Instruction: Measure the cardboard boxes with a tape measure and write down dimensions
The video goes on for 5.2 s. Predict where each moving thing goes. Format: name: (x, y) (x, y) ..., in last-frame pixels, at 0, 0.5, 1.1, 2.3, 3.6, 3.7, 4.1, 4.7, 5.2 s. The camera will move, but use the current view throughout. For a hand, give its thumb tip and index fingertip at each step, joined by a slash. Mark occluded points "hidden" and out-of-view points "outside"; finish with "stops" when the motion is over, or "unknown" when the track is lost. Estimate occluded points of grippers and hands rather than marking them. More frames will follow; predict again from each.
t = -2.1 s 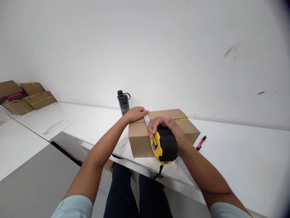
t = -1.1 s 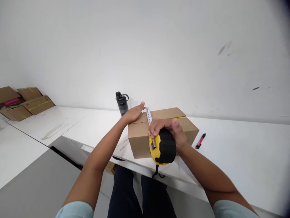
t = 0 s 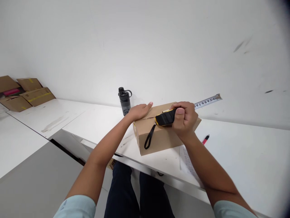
yellow and black tape measure: (168, 118) (159, 121) (157, 117) (161, 109) (160, 105) stops
brown cardboard box with yellow tape: (162, 130) (164, 131) (164, 131) (162, 132) (164, 128) (164, 130) (163, 123) (161, 120) (160, 120)
red and black pen: (205, 140) (205, 140) (205, 140) hidden (202, 144) (201, 142) (204, 123) (210, 131) (209, 130)
left hand: (153, 102)/(148, 111) (153, 106)/(146, 113) (151, 100)/(148, 111) (157, 103)/(150, 113) (156, 102)/(149, 111) (157, 102)/(149, 111) (155, 97)/(146, 105) (151, 96)/(145, 102) (151, 92)/(143, 103)
right hand: (177, 109)/(173, 107) (156, 127)/(158, 118) (152, 119)/(153, 110) (161, 114)/(164, 107) (198, 132)/(202, 132) (199, 133)/(199, 131) (206, 127)/(206, 124) (193, 134)/(193, 134) (194, 132)/(197, 133)

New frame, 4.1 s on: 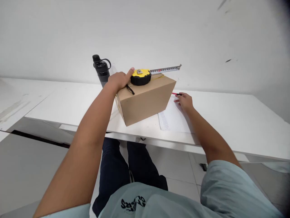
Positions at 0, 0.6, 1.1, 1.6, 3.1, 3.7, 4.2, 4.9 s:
brown cardboard box with yellow tape: (144, 97) (142, 95) (141, 95) hidden (137, 95) stops
red and black pen: (176, 94) (180, 100) (180, 99) (177, 99) stops
left hand: (135, 68)/(127, 80) (131, 67)/(126, 76) (131, 62)/(123, 78) unknown
right hand: (178, 97)/(178, 95) (168, 104)/(168, 104) (169, 102)/(171, 103) (169, 100)/(169, 102) (165, 102)/(167, 104) stops

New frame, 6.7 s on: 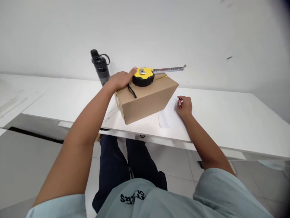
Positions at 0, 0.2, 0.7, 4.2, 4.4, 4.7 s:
yellow and black tape measure: (143, 76) (143, 76) (143, 76) hidden (179, 66) (186, 68)
left hand: (141, 69)/(133, 79) (141, 69)/(134, 79) (138, 67)/(133, 81) (169, 76)/(171, 70) (167, 77)/(170, 74) (169, 81)/(167, 78)
right hand: (181, 104)/(180, 99) (182, 104)/(182, 100) (179, 76)/(182, 64) unknown

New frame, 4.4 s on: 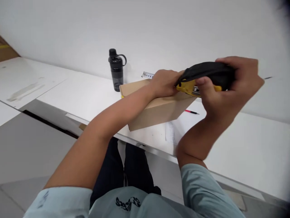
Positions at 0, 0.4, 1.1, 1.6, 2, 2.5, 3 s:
yellow and black tape measure: (206, 79) (210, 82) (209, 92) (216, 94) (217, 94) (208, 102) (203, 103)
left hand: (182, 86)/(186, 83) (184, 91)/(182, 87) (170, 78)/(162, 82) (179, 80)/(168, 81) (179, 78)/(170, 78) (167, 77)/(162, 80) (167, 76)/(161, 80)
right hand: (199, 81)/(218, 59) (212, 68)/(217, 57) (213, 78)/(214, 72) (220, 78)/(215, 76) unknown

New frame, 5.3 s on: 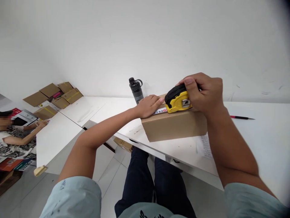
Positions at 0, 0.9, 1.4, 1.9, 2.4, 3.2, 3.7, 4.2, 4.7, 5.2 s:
yellow and black tape measure: (180, 99) (227, 87) (243, 85) (243, 82) (241, 83) (244, 85) (252, 95) (229, 94) (225, 90) (260, 78)
brown cardboard box with yellow tape: (173, 120) (173, 120) (173, 120) (173, 120) (173, 120) (166, 110) (151, 110) (146, 114) (143, 113) (145, 112)
right hand: (186, 78)/(178, 87) (237, 61)/(230, 72) (268, 52)/(253, 67) (281, 43)/(259, 65) (268, 48)/(241, 69) outside/(251, 69) outside/(271, 75) outside/(242, 75) outside/(230, 75) outside/(275, 68)

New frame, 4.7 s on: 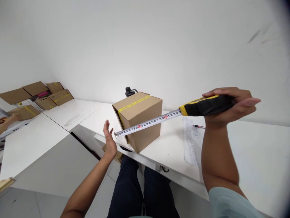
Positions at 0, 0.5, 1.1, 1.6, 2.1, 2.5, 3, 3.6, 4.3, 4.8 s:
yellow and black tape measure: (208, 106) (229, 100) (216, 100) (202, 100) (208, 96) (207, 96) (176, 104) (212, 99) (214, 98) (227, 97)
left hand: (105, 134)/(106, 121) (134, 130)/(130, 112) (118, 126)/(125, 115) (124, 123)/(118, 107) (132, 122)/(127, 110) (131, 120)/(128, 114) (129, 117)/(129, 114) (132, 118)/(131, 115) stops
right hand: (267, 100)/(211, 95) outside/(238, 95) unknown

